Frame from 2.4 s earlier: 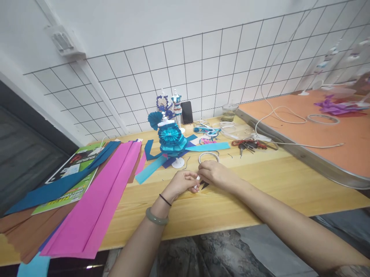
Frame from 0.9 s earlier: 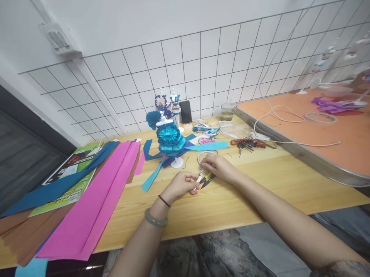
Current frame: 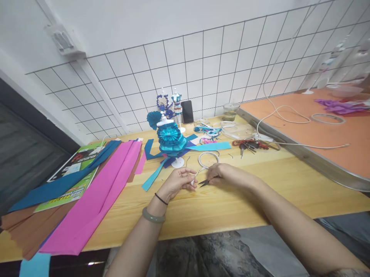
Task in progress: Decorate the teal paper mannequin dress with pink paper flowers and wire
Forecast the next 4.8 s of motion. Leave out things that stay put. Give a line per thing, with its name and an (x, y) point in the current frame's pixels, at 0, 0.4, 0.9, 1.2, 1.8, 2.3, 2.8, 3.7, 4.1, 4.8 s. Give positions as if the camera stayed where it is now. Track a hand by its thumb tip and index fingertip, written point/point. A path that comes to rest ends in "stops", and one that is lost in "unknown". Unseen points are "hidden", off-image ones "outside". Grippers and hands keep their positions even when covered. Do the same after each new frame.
yellow and black thread snips: (209, 180) (217, 178) (207, 171) (205, 173) (203, 176) (205, 170) (206, 168) (207, 168) (207, 174) (204, 178)
small pink paper piece with white tape: (193, 182) (192, 182) (194, 181) (195, 184) (195, 185) (196, 184) (196, 183) (194, 182) (195, 183) (197, 188)
left hand: (196, 177)/(195, 174) (197, 175)/(195, 176) (192, 167)/(196, 168) (193, 169)/(196, 167) (194, 170)/(196, 168) (196, 176)/(198, 172) (196, 177)/(198, 174) (195, 177)/(196, 171) (198, 180)/(197, 171) (202, 184)/(202, 175)
right hand: (211, 183)/(211, 187) (210, 172)/(213, 178) (197, 178)/(200, 178) (197, 177)/(200, 180) (197, 181)/(198, 181) (198, 174)/(200, 177) (197, 173)/(198, 173) (206, 169)/(210, 171) (210, 178)/(210, 177) (207, 181)/(206, 181)

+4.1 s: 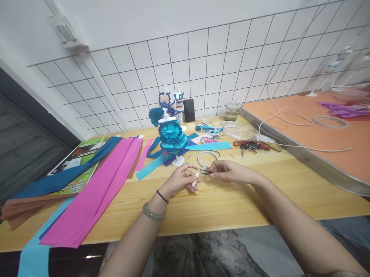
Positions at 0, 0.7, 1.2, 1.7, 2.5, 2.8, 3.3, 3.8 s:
yellow and black thread snips: (208, 172) (205, 176) (205, 176) (205, 176) (205, 175) (205, 175) (206, 173) (217, 158)
left hand: (198, 178)/(197, 170) (202, 182)/(202, 174) (202, 183)/(201, 173) (201, 183)/(201, 173) (201, 183)/(200, 173) (201, 184)/(201, 172) (200, 183)/(197, 163) (197, 180)/(190, 159)
right hand: (210, 177)/(210, 175) (206, 180)/(205, 179) (206, 180)/(205, 178) (206, 179)/(206, 179) (205, 178)/(205, 178) (205, 178)/(205, 179) (206, 178)/(204, 176) (213, 161)/(213, 159)

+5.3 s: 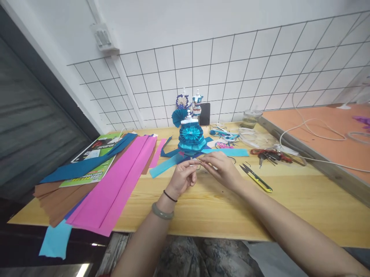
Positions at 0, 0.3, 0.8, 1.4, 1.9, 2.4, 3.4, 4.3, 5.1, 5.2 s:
left hand: (197, 166)/(201, 165) (199, 166)/(201, 165) (197, 164)/(198, 161) (197, 164)/(202, 167) (196, 162)/(202, 170) (191, 159)/(204, 166) (197, 163)/(203, 165) (193, 159)/(190, 161) stops
right hand: (204, 165)/(199, 161) (205, 166)/(200, 163) (205, 166)/(201, 164) (205, 167)/(201, 163) (204, 169)/(200, 164) (205, 167)/(201, 161) (210, 161)/(206, 164) (198, 166)/(199, 164) (194, 160)/(195, 161) (193, 160)/(195, 160)

